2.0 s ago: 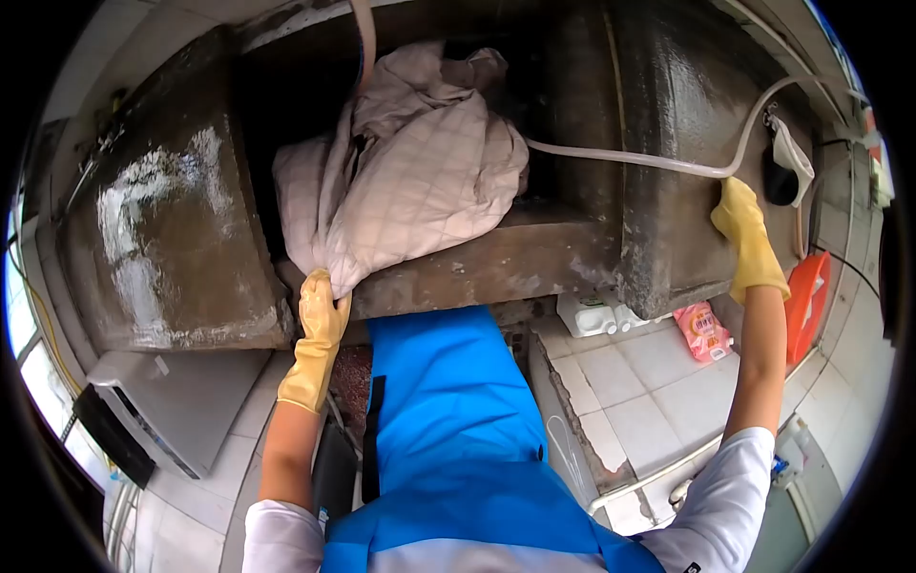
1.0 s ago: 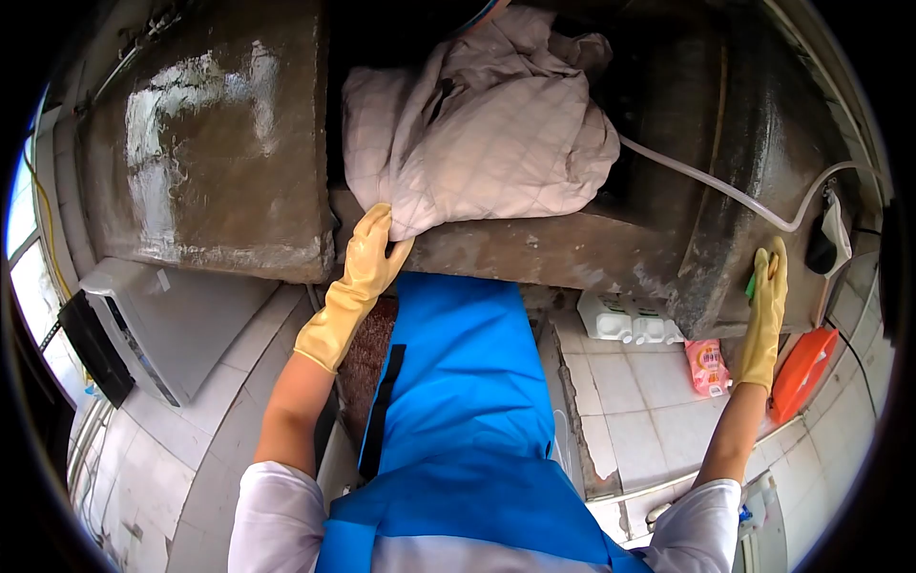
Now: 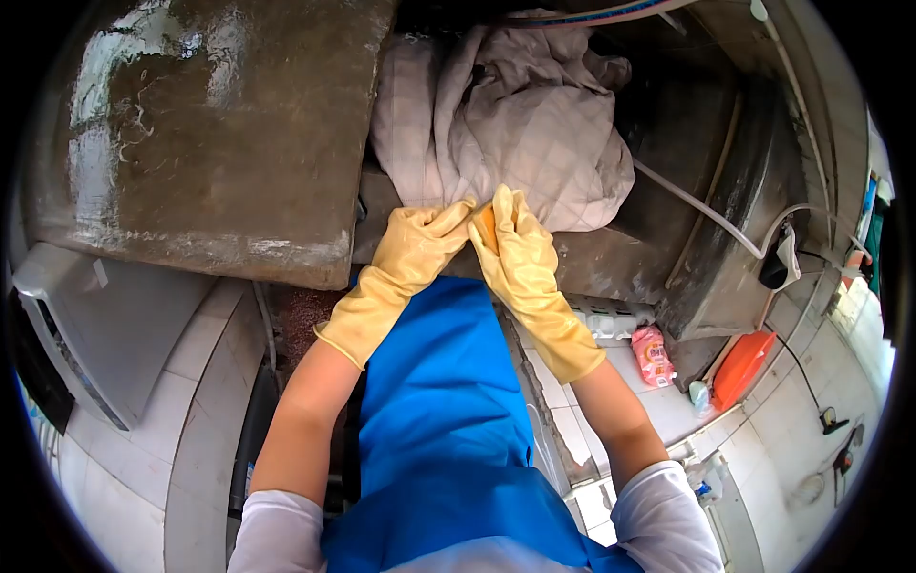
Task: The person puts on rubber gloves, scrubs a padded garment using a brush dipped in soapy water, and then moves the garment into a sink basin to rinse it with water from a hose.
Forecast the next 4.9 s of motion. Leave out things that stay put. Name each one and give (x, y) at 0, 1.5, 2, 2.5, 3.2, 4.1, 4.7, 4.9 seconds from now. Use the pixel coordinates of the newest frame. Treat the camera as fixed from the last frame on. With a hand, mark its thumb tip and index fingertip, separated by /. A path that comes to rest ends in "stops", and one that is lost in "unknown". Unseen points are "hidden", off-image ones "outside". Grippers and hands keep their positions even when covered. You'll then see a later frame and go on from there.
orange scrub brush with green bristles: (487, 226) (495, 174) (456, 220) (503, 204) (520, 176) (475, 216) (468, 219) (504, 145)
left hand: (456, 239)/(471, 223) (452, 237)/(475, 214) (457, 241)/(463, 221) (458, 233)/(458, 225) (452, 238)/(465, 228) (446, 246)/(453, 235) stops
right hand: (476, 220)/(500, 178) (488, 184)/(514, 160) (480, 206)/(508, 186) (518, 199)/(551, 178) (503, 194)/(520, 163) (462, 200)/(482, 166) (459, 207)/(488, 164) (487, 155)/(519, 124)

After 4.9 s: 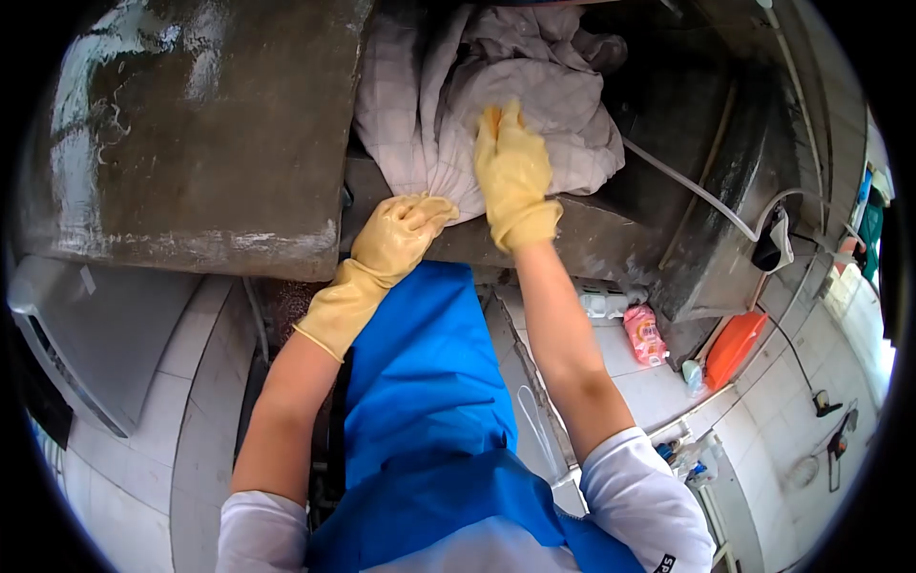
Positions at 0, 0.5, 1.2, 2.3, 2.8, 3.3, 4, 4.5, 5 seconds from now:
pale pink quilted garment: (472, 107) (488, 104) (513, 118) (617, 134) (563, 147) (498, 140) (515, 132) (497, 136) (513, 123)
orange scrub brush with green bristles: (494, 126) (459, 182) (588, 163) (629, 220) (581, 99) (577, 121) (494, 210) (554, 140) (620, 111)
left hand: (440, 230)/(446, 219) (434, 229)/(443, 218) (440, 224)/(457, 204) (588, 124)/(547, 89) (543, 209)/(550, 174) (446, 212)/(426, 171) (449, 225)/(458, 219) (446, 222)/(458, 225) (447, 218)/(457, 213)
right hand: (476, 136)/(509, 104) (468, 172)/(489, 150) (575, 160)/(597, 145) (658, 199)/(638, 181) (572, 96)/(578, 75) (593, 99)/(577, 86) (486, 213)/(512, 166) (527, 169)/(541, 142) (611, 104)/(628, 102)

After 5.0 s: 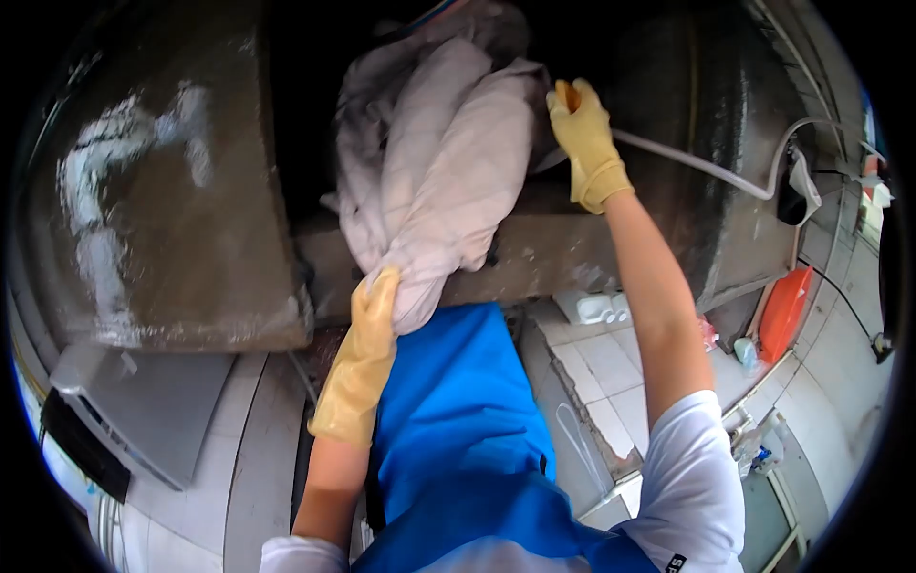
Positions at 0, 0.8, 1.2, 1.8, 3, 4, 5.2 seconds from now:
pale pink quilted garment: (437, 158) (437, 150) (437, 146) (439, 146) (438, 150) (431, 134) (434, 156)
orange scrub brush with green bristles: (568, 99) (557, 68) (382, 264) (376, 273) (564, 59) (443, 177) (548, 89)
left hand: (391, 273)/(407, 263) (379, 271)/(402, 264) (381, 270)/(399, 255) (389, 264)/(403, 265) (379, 278)/(399, 273) (374, 271)/(397, 261) (363, 265)/(392, 261)
right hand: (553, 95)/(576, 85) (548, 64)/(556, 59) (404, 275)/(397, 235) (402, 261)/(392, 229) (558, 58)/(568, 55) (452, 198)/(439, 170) (540, 82)/(547, 73)

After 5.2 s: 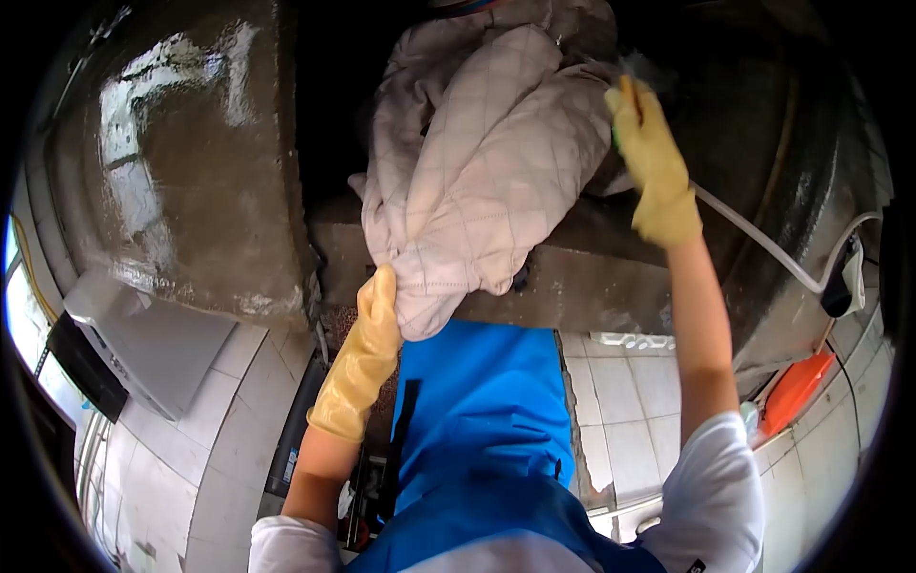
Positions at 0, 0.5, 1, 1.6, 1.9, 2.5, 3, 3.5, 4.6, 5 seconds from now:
pale pink quilted garment: (479, 158) (480, 173) (499, 167) (504, 150) (497, 174) (539, 179) (492, 167) (541, 232) (506, 127) (509, 133)
orange scrub brush with green bristles: (624, 107) (521, 208) (481, 241) (475, 235) (623, 181) (640, 256) (639, 257) (654, 232) (506, 244) (432, 270)
left hand: (379, 266)/(413, 262) (388, 260)/(423, 247) (382, 258)/(427, 250) (377, 249)/(418, 240) (389, 258)/(393, 236) (485, 247)/(493, 208) (433, 146)/(426, 162) (416, 288)/(394, 233) (482, 292)/(475, 215) (472, 292)/(481, 224)
right hand: (616, 99)/(626, 88) (493, 230)/(504, 197) (480, 258)/(487, 218) (482, 254)/(497, 220) (628, 171)/(643, 154) (666, 258)/(657, 227) (657, 256)/(657, 226) (675, 226)/(673, 197) (512, 240)/(532, 202) (465, 248)/(478, 221)

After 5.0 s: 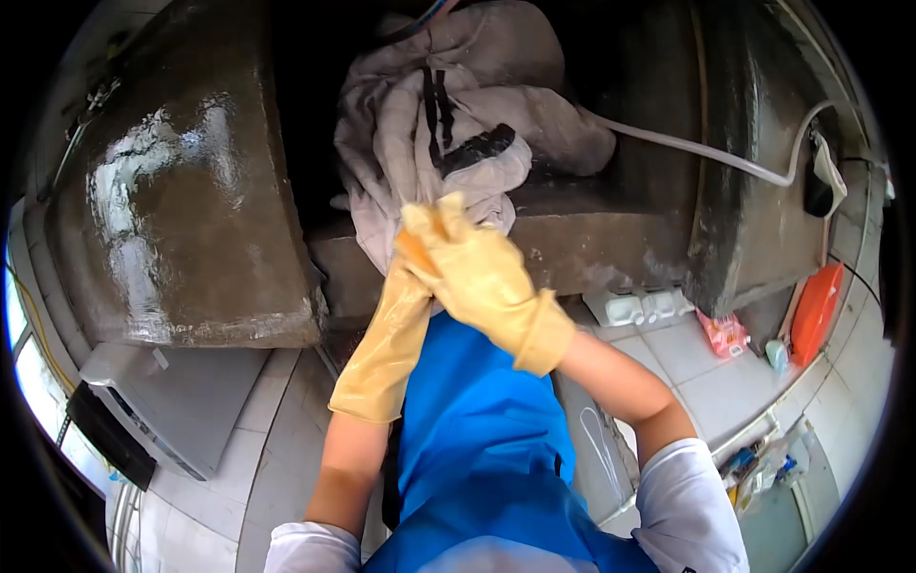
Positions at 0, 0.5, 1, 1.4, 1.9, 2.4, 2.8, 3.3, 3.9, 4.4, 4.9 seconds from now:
pale pink quilted garment: (455, 129) (452, 140) (448, 150) (442, 157) (458, 137) (453, 136) (456, 139) (443, 150) (454, 137) (453, 143) (445, 165)
orange scrub brush with green bristles: (415, 248) (512, 150) (544, 81) (540, 98) (483, 176) (467, 155) (530, 122) (531, 105) (412, 228) (537, 106) (508, 130)
left hand: (457, 267)/(452, 210) (446, 264)/(435, 216) (437, 280)/(430, 242) (426, 231)/(432, 227) (447, 231)/(453, 240) (426, 241)/(438, 246) (424, 257)/(430, 241) (442, 233)/(434, 256) (434, 259)/(445, 251) (430, 260)/(444, 244) (395, 231)/(421, 235)
right hand: (438, 223)/(443, 199) (502, 154)/(509, 149) (545, 75)/(562, 63) (540, 94)/(555, 98) (502, 182)/(506, 172) (482, 174)/(484, 165) (531, 114)/(544, 111) (530, 112)/(532, 104) (441, 227)/(450, 199) (533, 96)/(547, 95) (516, 130)/(517, 113)

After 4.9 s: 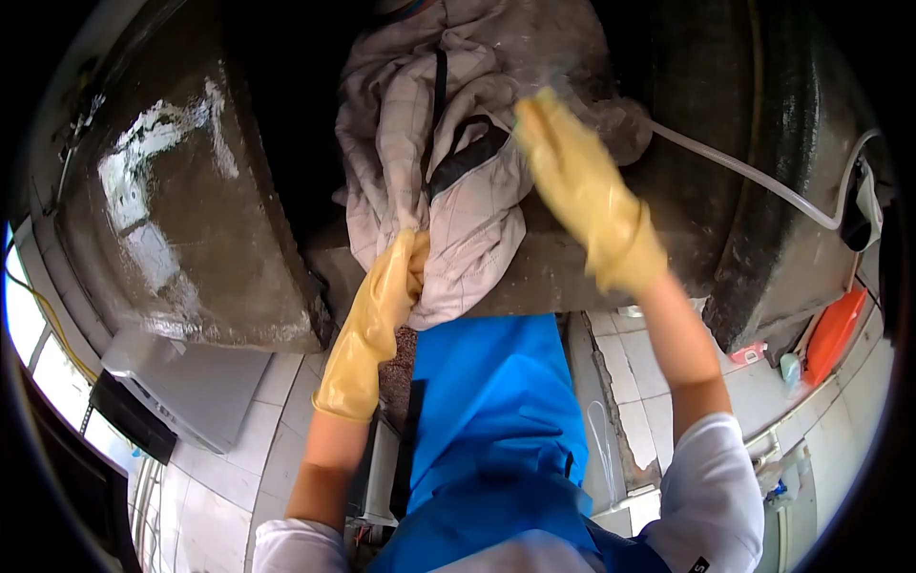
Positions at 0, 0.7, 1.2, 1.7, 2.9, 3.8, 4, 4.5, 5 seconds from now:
pale pink quilted garment: (458, 150) (472, 114) (500, 104) (494, 93) hidden (227, 200) stops
orange scrub brush with green bristles: (527, 122) (580, 107) (790, 259) (823, 253) stops
left hand: (395, 238)/(426, 236) (395, 221)/(427, 221) (481, 253)/(430, 195) (437, 238)/(413, 184) unknown
right hand: (530, 137)/(534, 112) (581, 125)/(594, 115) (833, 307)/(822, 285) (826, 399)/(815, 342) (681, 288)/(629, 242) unknown

